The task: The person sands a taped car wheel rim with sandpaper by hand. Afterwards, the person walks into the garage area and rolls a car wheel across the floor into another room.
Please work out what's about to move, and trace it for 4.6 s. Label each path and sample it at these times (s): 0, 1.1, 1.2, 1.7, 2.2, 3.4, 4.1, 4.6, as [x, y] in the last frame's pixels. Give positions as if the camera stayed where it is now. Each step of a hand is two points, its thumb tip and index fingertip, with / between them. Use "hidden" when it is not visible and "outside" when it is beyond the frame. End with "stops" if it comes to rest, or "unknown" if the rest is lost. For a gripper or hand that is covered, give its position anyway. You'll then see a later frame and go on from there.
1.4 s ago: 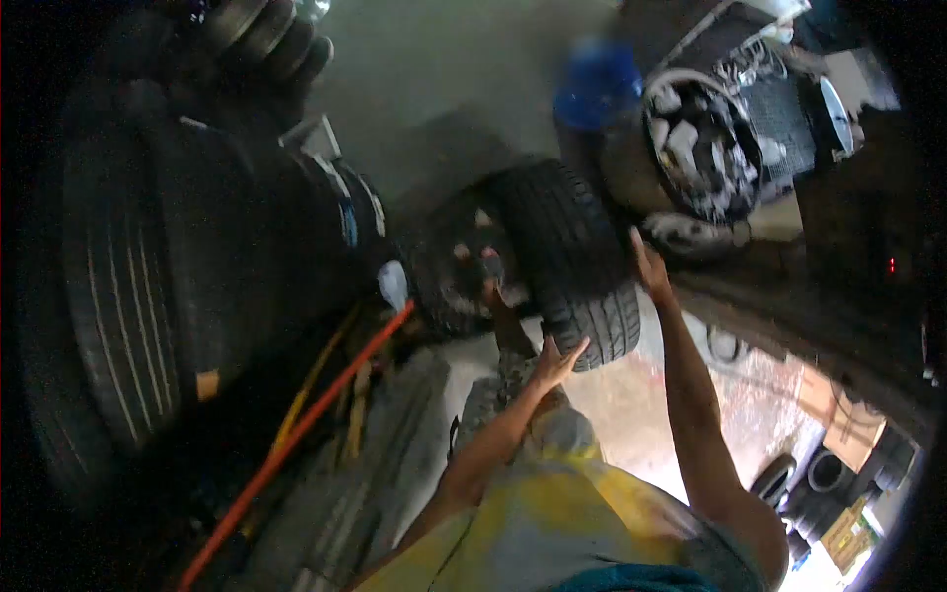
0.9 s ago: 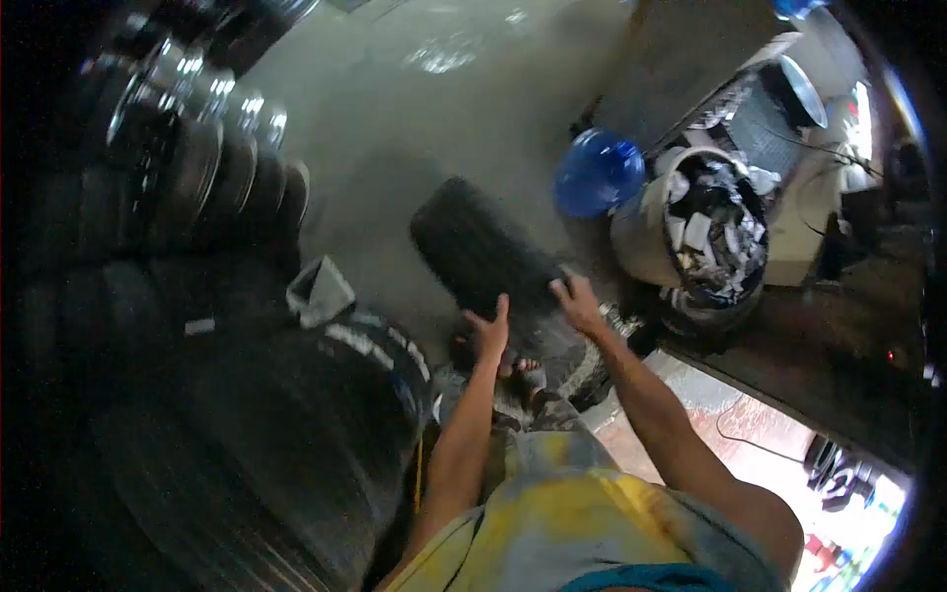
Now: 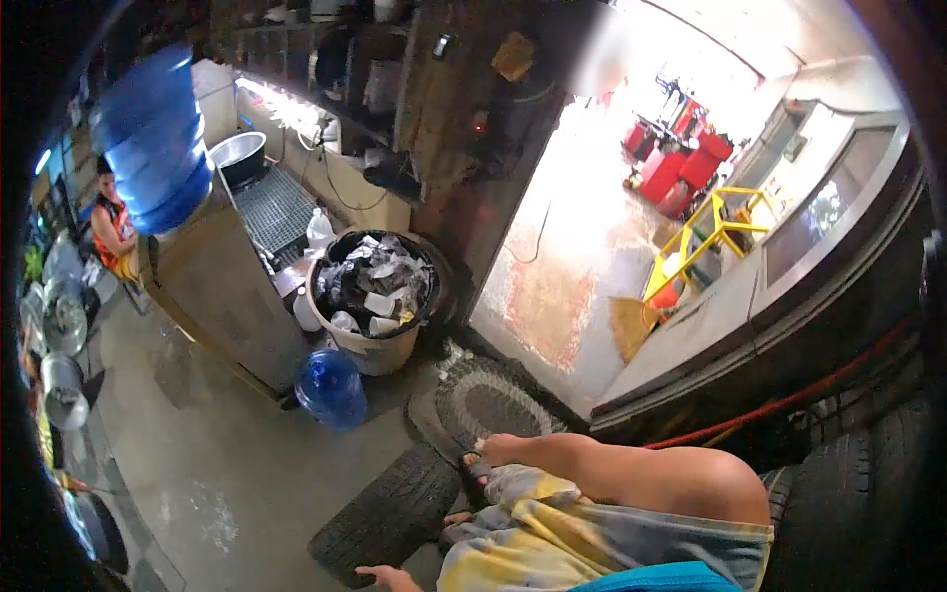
car wheel with black tire: [389, 514] [405, 493] [404, 495] [399, 495] [403, 493] [531, 397] [571, 311] [593, 268]
left hand: [353, 557]/[382, 573] [376, 527]/[399, 550] [378, 527]/[400, 550] [382, 525]/[380, 555] [407, 526]/[371, 517] [491, 394]/[475, 394] [565, 293]/[551, 287] [590, 252]/[572, 253]
right hand: [478, 458]/[492, 454] [490, 469]/[498, 469] [489, 468]/[497, 468] [460, 473]/[465, 467] [413, 504]/[429, 480] [560, 398]/[571, 408] [594, 295]/[605, 312] [597, 291]/[610, 299]

